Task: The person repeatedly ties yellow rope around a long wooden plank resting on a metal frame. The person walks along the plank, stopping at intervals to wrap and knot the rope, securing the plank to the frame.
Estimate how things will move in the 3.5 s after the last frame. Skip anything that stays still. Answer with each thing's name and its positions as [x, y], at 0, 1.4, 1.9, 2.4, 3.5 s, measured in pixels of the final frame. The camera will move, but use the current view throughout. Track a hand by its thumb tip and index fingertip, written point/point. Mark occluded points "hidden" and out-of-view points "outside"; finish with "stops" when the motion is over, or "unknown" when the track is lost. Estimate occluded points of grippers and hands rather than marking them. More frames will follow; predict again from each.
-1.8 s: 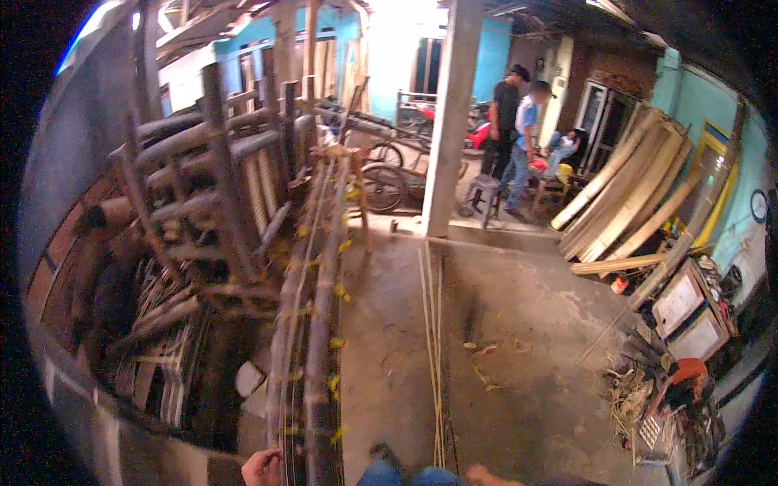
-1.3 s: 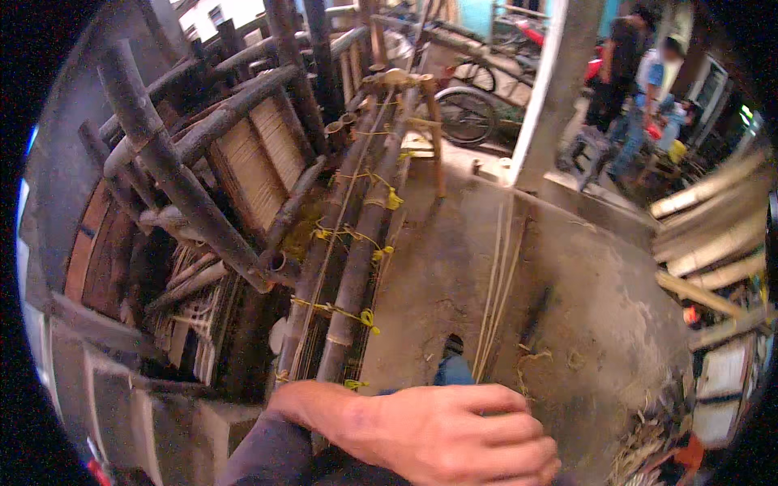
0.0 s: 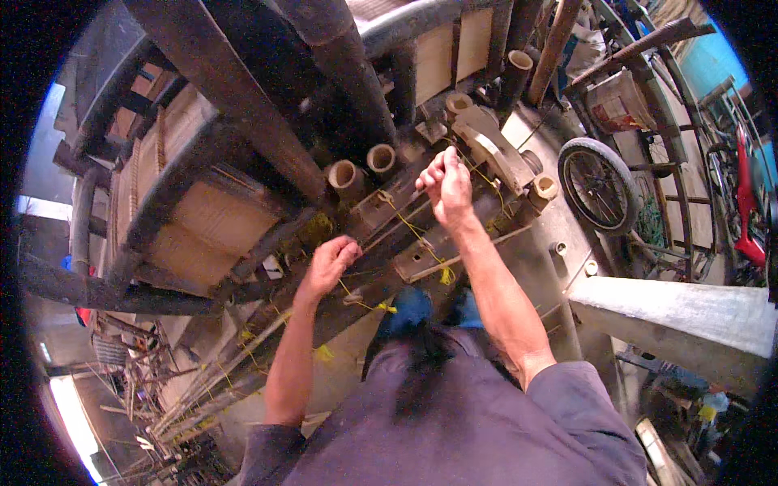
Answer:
long thin bamboo strip: [346, 253] [310, 301] [310, 301] [310, 301] [342, 285]
yellow rope: [407, 222] [384, 223] [407, 220] [386, 213] [394, 206]
yellow rope: [489, 182] [489, 182] hidden hidden [466, 136]
left hand: [356, 244]/[357, 255] [378, 210]/[390, 211] [330, 193]/[343, 190] [317, 164]/[328, 165] [467, 183]/[460, 183]
right hand: [449, 148]/[436, 166] [398, 305]/[409, 302] [404, 111]/[386, 119] [399, 110]/[401, 120] [483, 127]/[483, 120]

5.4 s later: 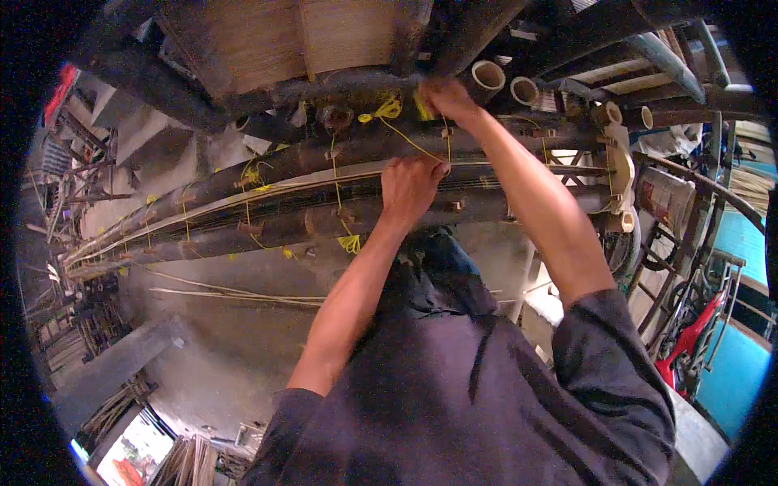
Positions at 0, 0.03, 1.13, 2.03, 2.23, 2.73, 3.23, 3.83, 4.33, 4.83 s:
long thin bamboo strip: [304, 180] [302, 188] [224, 217] [227, 217] [230, 207] [230, 207] [208, 225] [229, 221] [263, 214] [263, 214]
yellow rope: [432, 140] [424, 142] [430, 170] [430, 170] [430, 170] [430, 170] [430, 170] [430, 170] hidden hidden
yellow rope: [337, 182] [337, 182] [318, 201] [309, 232] [329, 189] [352, 163] [314, 192] stops
yellow rope: [248, 200] [248, 200] [248, 200] [248, 200] [248, 200] [248, 200] [247, 213] [253, 223] [267, 215] [246, 213]
left hand: [442, 169]/[434, 167] [436, 169]/[428, 168] [329, 197]/[329, 188] [330, 195]/[326, 193] [330, 144]/[339, 158] [287, 67]/[302, 79] [249, 209]/[252, 202] [248, 213]/[251, 213] [263, 138]/[269, 146] [154, 199]/[163, 194]
right hand: [418, 98]/[417, 96] [419, 107]/[417, 108] [342, 207]/[348, 205] [314, 243]/[324, 242] [310, 275]/[320, 272] [309, 331]/[304, 294] [241, 243]/[241, 241] [240, 274]/[250, 271] [279, 225]/[272, 215] [225, 262]/[230, 264]

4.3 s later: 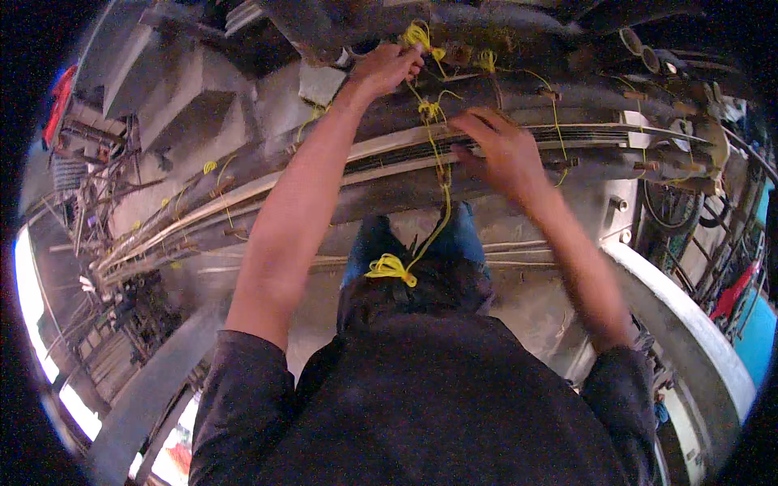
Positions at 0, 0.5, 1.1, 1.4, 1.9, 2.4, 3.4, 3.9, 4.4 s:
long thin bamboo strip: [371, 145] [371, 145] [371, 145] [322, 161] [281, 179] [263, 183] [297, 176] [317, 168] [317, 168]
yellow rope: [301, 134] [301, 134] [301, 134] [255, 190] [312, 182] [310, 171] stops
yellow rope: [222, 188] [222, 188] [222, 188] [222, 188] [222, 188] [222, 188] [238, 212] [248, 167] [226, 200]
left hand: [425, 50]/[418, 63] [244, 127]/[257, 121] [250, 157]/[260, 150] [321, 172]/[322, 166] [315, 173]/[316, 171] [274, 89]/[279, 93] [231, 200]/[238, 199] [219, 110]/[233, 113] [157, 191]/[168, 182]
right hand: [469, 158]/[462, 145] [378, 208]/[383, 211] [362, 242]/[365, 240] [217, 184]/[212, 165] [309, 242]/[303, 232] [309, 289]/[291, 262] [241, 256]/[253, 254] [247, 264]/[248, 259] [224, 260]/[222, 268]

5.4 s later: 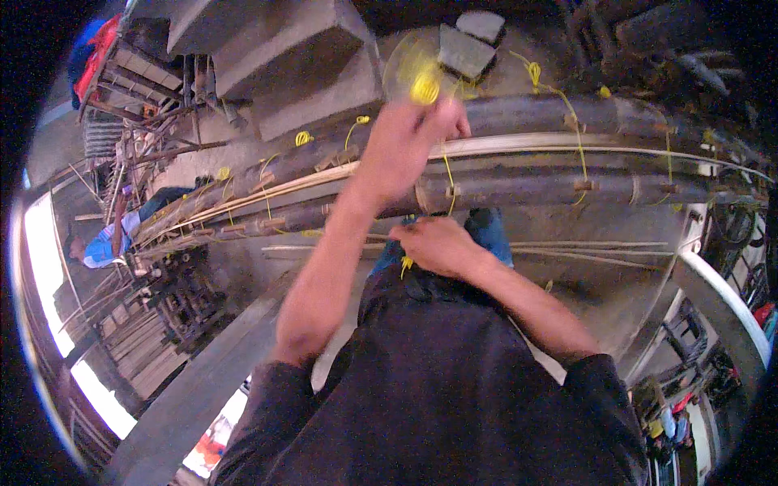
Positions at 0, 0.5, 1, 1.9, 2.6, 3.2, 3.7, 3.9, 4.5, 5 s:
long thin bamboo strip: [486, 145] [486, 145] [486, 145] [486, 145] [422, 136] [380, 161] [313, 192] [313, 192] [277, 198] [309, 184]
yellow rope: [440, 158] [466, 158] [466, 158] [466, 158] [466, 158] [466, 158] [466, 158] [466, 158] hidden hidden
yellow rope: [350, 136] [350, 136] [318, 146] [356, 157] [356, 157] [356, 157] [356, 157] [356, 157] hidden hidden
yellow rope: [267, 194] [267, 194] [267, 194] [267, 194] [249, 206] [248, 177] [245, 230] [275, 215] [238, 216] [238, 216]
yellow rope: hidden hidden [232, 217] [232, 217] [232, 217] [232, 217] [232, 217] [232, 217] [204, 273] [230, 237]
left hand: [452, 98]/[452, 111] [344, 62]/[351, 58] [278, 160]/[311, 174] [262, 112]/[273, 109] [284, 204]/[283, 195] [281, 204]/[282, 200] [247, 195]/[265, 197] [267, 131]/[273, 146] [244, 221]/[246, 213] [240, 214]/[242, 211]
right hand: [415, 245]/[411, 237] [386, 256]/[389, 233] [313, 94]/[339, 80] [312, 281]/[306, 262] [244, 223]/[260, 229] [230, 162]/[240, 153] [266, 268]/[265, 262] [299, 204]/[287, 193] [185, 245]/[193, 241] [231, 233]/[240, 233]

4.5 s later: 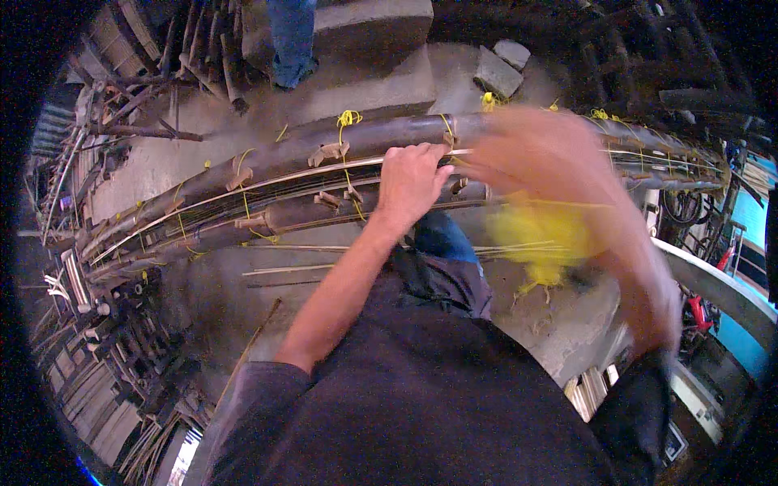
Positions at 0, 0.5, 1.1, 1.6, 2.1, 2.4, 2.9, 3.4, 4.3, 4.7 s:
long thin bamboo strip: [462, 154] [499, 148] [492, 149] [492, 149] [453, 156] [463, 150] [463, 150] [463, 150] [450, 154] [428, 154]
yellow rope: [523, 219] [419, 190] [450, 154] [450, 154] [450, 154] [450, 154] [450, 154] [450, 154] hidden hidden
yellow rope: [345, 164] [345, 164] [345, 164] [345, 164] [356, 230] [304, 114] [343, 162] [317, 168] stops
yellow rope: [243, 194] [243, 194] [243, 194] [243, 194] [243, 194] [243, 194] [243, 194] [243, 194] [210, 149] [230, 182]
left hand: [452, 168]/[443, 159] [441, 157]/[432, 156] [425, 74]/[411, 77] [366, 124]/[367, 110] [319, 179]/[334, 163] [298, 136]/[317, 160] [364, 88]/[351, 108] [231, 114]/[238, 107] [265, 184]/[263, 180] [229, 174]/[233, 184]
right hand: [473, 162]/[478, 161] [424, 183]/[433, 186] [408, 184]/[404, 187] [418, 181]/[413, 196] [370, 224]/[377, 229] [329, 90]/[350, 88] [329, 255]/[342, 252] [342, 235]/[343, 226] [221, 151]/[225, 139] [249, 265]/[245, 255]

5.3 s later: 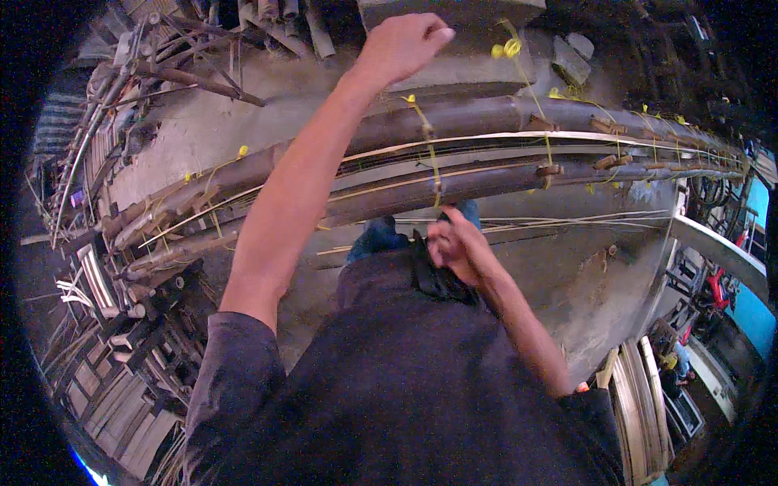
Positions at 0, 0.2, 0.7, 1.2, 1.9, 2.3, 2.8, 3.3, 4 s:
yellow rope: [432, 158] [442, 210] [385, 69] [411, 161] [430, 153] [430, 153] [430, 153] [430, 153] hidden
yellow rope: [293, 173] [293, 173] [293, 173] [293, 173] [312, 238] [305, 141] [297, 185] [278, 183] [278, 183]
yellow rope: hidden [215, 215] [215, 215] [215, 215] [215, 215] [215, 215] [215, 215] [215, 215] [192, 173]
left hand: [458, 40]/[447, 36] [414, 124]/[419, 112] [356, 110]/[373, 139] [419, 68]/[404, 82] [300, 169]/[302, 157] [325, 161]/[313, 159] [302, 150]/[299, 160] [217, 97]/[229, 99] [168, 198]/[193, 209]
right hand: [444, 252]/[439, 231] [471, 224]/[470, 217] [395, 72]/[401, 74] [396, 245]/[393, 232] [333, 253]/[331, 238] [304, 105]/[328, 109] [306, 265]/[319, 263] [311, 297]/[314, 279] [223, 133]/[241, 132]

